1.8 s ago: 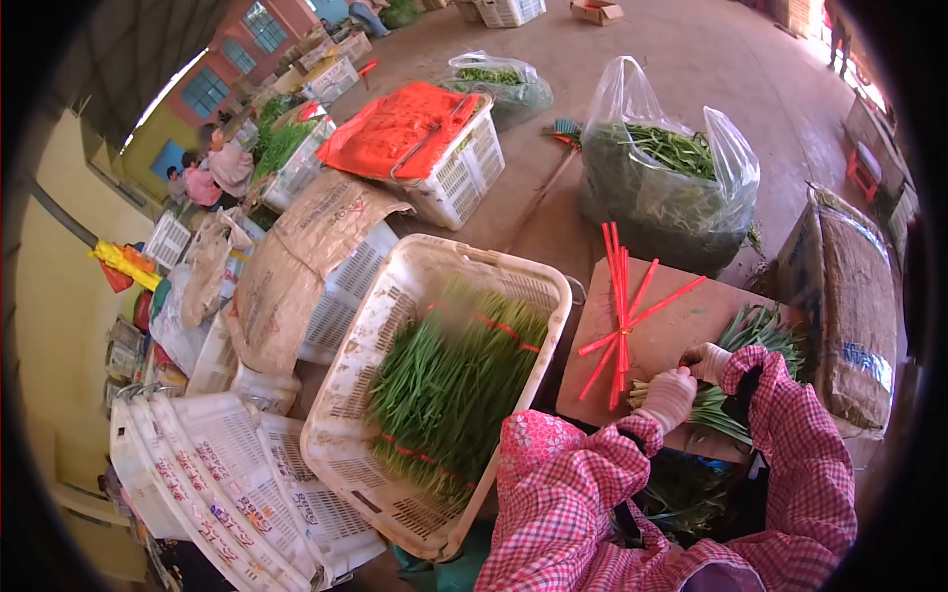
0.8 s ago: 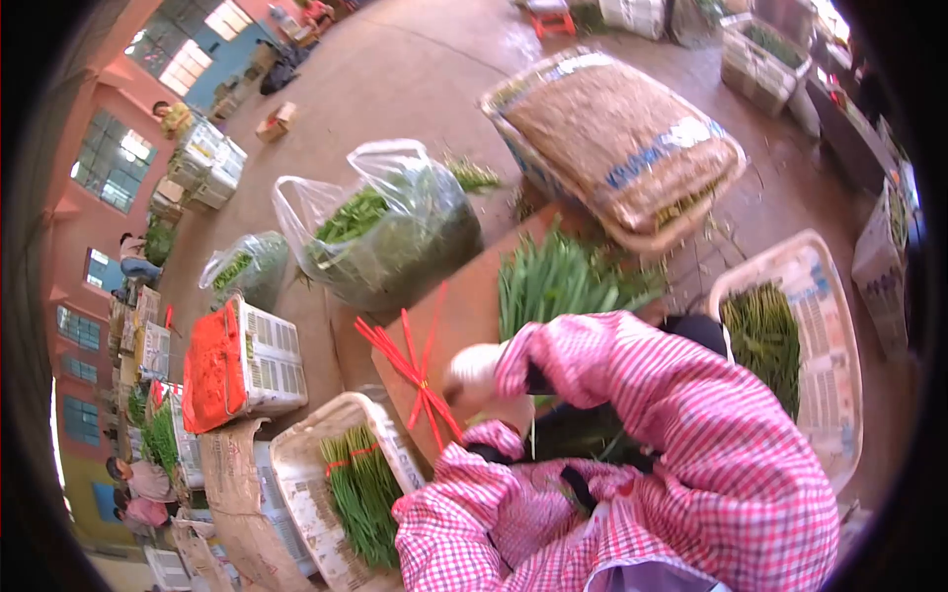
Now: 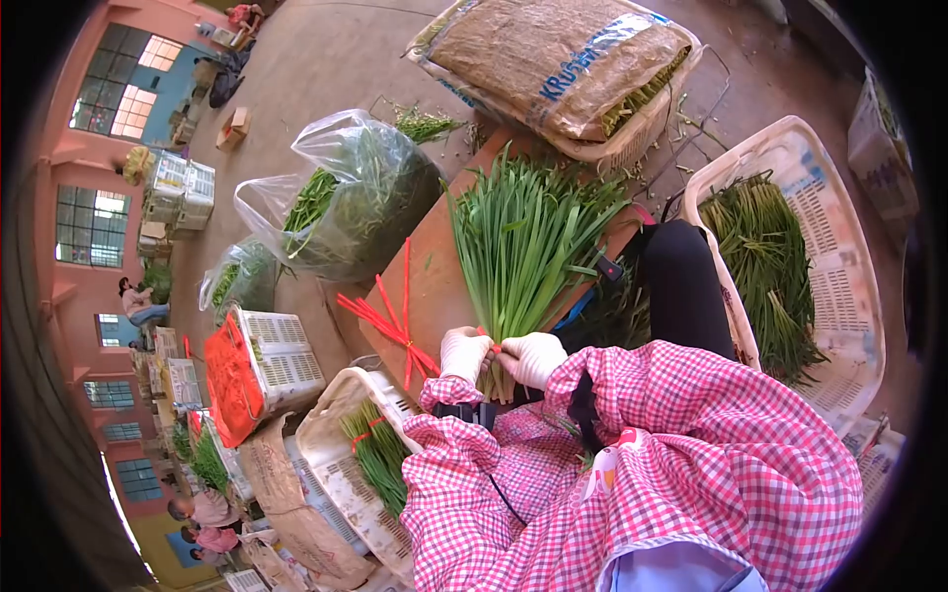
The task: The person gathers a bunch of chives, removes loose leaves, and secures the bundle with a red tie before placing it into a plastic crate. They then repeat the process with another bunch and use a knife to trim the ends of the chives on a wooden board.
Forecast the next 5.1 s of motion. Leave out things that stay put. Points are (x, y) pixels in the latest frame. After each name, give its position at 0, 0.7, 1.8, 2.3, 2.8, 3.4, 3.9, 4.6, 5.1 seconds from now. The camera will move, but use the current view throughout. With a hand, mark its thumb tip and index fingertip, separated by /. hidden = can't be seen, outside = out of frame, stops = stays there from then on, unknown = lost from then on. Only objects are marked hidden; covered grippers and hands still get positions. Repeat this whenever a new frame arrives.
bunch of green chives: (518, 259) (512, 228) (507, 256) (516, 240) (515, 263) (413, 263) (386, 256) (447, 296) (437, 299)
red tie: (496, 348) hidden (479, 348) (490, 350) (503, 356) (494, 366) (483, 307) (477, 328) (455, 314)
left hand: (487, 342)/(488, 341) (508, 347)/(503, 346) (471, 355)/(469, 351) (487, 357)/(478, 352) (490, 320)/(487, 309) (468, 346)/(450, 324) (462, 316)/(436, 297) (444, 338)/(476, 320) (434, 331)/(469, 308)
right hand: (497, 359)/(505, 354) (474, 348)/(479, 338) (500, 351)/(498, 342) (481, 339)/(480, 329) (531, 313)/(544, 312) (481, 340)/(470, 282) (462, 303)/(444, 268) (500, 318)/(504, 327) (629, 468)/(620, 442)

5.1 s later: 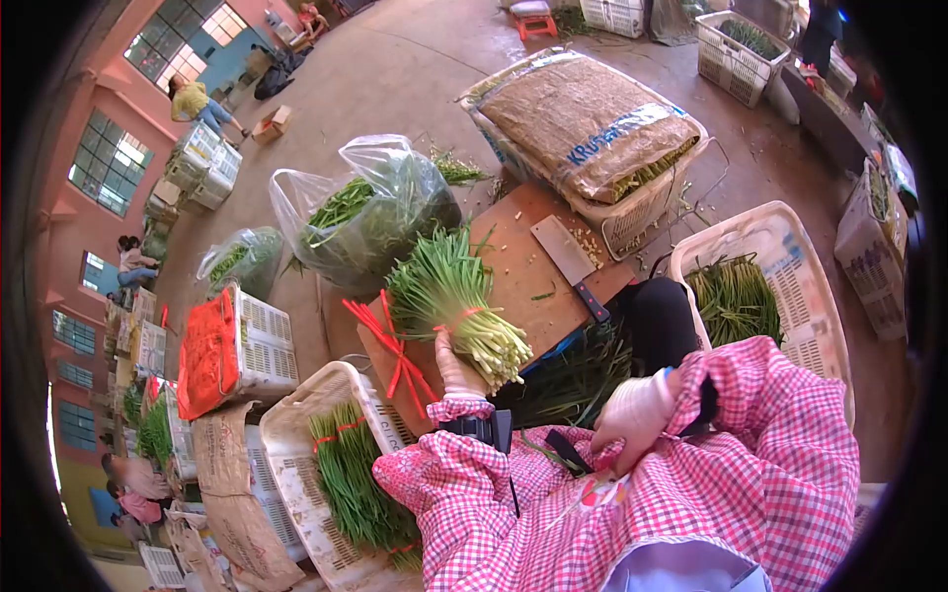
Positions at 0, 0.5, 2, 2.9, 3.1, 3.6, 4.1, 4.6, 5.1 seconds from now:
bunch of green chives: (452, 300) (405, 271) (437, 332) (441, 326) (438, 333) stops
red tie: (464, 317) (481, 330) (484, 319) hidden hidden hidden hidden hidden hidden
cleaver with dark handle: (567, 256) (567, 256) (567, 256) (559, 255) (550, 302) (527, 326) (527, 329) (522, 328) (519, 324)
left hand: (442, 327)/(476, 315) (450, 334)/(467, 308) (493, 337)/(463, 294) (517, 340)/(501, 294) (525, 341)/(506, 310) stops
right hand: (607, 461)/(597, 442) (500, 372)/(491, 288) (536, 279)/(537, 249) (579, 289)/(579, 267) (564, 313)/(567, 291) (562, 359)/(556, 337) (560, 361)/(554, 343) (551, 363)/(548, 344) (544, 348)/(543, 332)

